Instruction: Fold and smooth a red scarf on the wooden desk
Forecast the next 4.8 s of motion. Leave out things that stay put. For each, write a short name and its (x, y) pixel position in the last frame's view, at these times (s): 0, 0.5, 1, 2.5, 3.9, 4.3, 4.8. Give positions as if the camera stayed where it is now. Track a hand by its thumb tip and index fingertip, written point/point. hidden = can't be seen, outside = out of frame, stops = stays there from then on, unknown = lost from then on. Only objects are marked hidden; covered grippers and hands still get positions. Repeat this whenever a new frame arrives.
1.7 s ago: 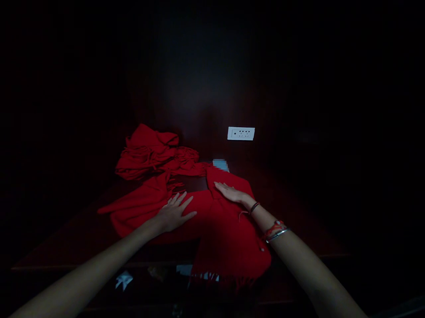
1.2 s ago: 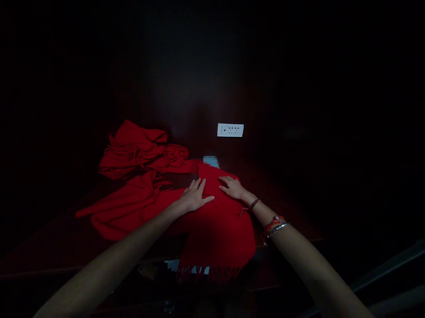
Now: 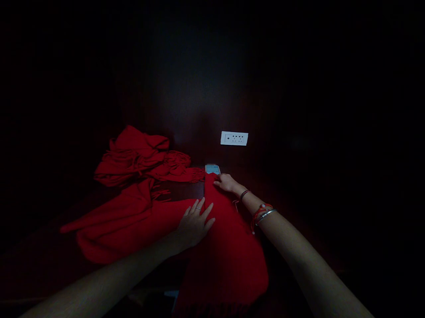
left hand: (214, 219)/(212, 204) (214, 223)/(214, 206) (212, 222)/(209, 206) (204, 217)/(197, 199) (213, 215)/(209, 198) stops
right hand: (215, 183)/(216, 182) (217, 168)/(217, 170) (217, 173)/(220, 167) (256, 227)/(247, 213) (220, 172)/(220, 172) (217, 166)/(215, 164) (215, 167)/(216, 164)

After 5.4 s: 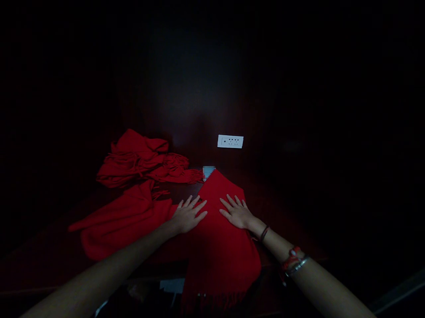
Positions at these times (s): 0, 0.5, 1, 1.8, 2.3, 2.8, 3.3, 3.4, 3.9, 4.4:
left hand: (205, 214)/(206, 202) (205, 219)/(210, 208) (201, 213)/(206, 201) (213, 210)/(212, 195) (212, 213)/(214, 199) (226, 255)/(242, 244) (226, 256)/(242, 244) (225, 256)/(241, 243) (225, 259)/(242, 242) (226, 258)/(241, 240)
right hand: (220, 210)/(221, 199) (240, 210)/(244, 203) (244, 230)/(242, 216) (228, 215)/(227, 201) (238, 204)/(239, 196) (244, 200)/(244, 191) (245, 197)/(242, 192) (243, 195)/(243, 191) (245, 188)/(245, 182) (239, 200)/(242, 187)

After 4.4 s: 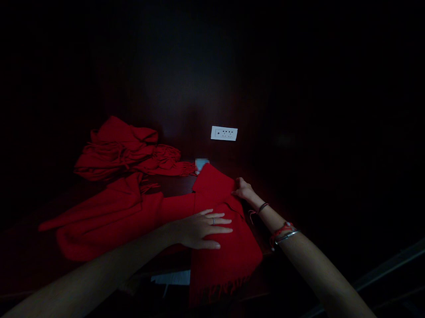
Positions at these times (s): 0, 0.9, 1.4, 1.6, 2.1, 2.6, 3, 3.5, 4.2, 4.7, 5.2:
red fringed scarf: (206, 228) (207, 227) (206, 231) (205, 231) (209, 232) (208, 231) (208, 231) (207, 224) (205, 219) (206, 216) (206, 215)
left hand: (219, 250)/(234, 232) (217, 236)/(230, 227) (233, 215)/(239, 201) (230, 215)/(233, 200) (231, 215)/(233, 201) (226, 209)/(226, 195) (215, 193)/(213, 183) (213, 195)/(207, 185) (200, 186)/(200, 184) (198, 185)/(203, 180) (194, 189)/(201, 184)
right hand: (232, 193)/(236, 180) (237, 186)/(239, 175) (246, 222)/(251, 227) (245, 225)/(245, 228) (250, 222)/(249, 225) (240, 212)/(234, 209) (229, 192)/(228, 186) (220, 186)/(225, 179) (208, 164)/(205, 160) (210, 173)/(202, 172) (210, 169)/(208, 168)

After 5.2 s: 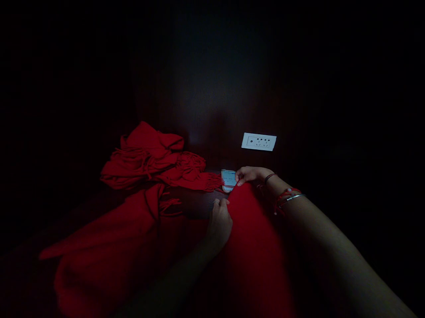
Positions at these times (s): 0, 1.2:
left hand: (221, 213)/(229, 206) (238, 218)/(230, 204)

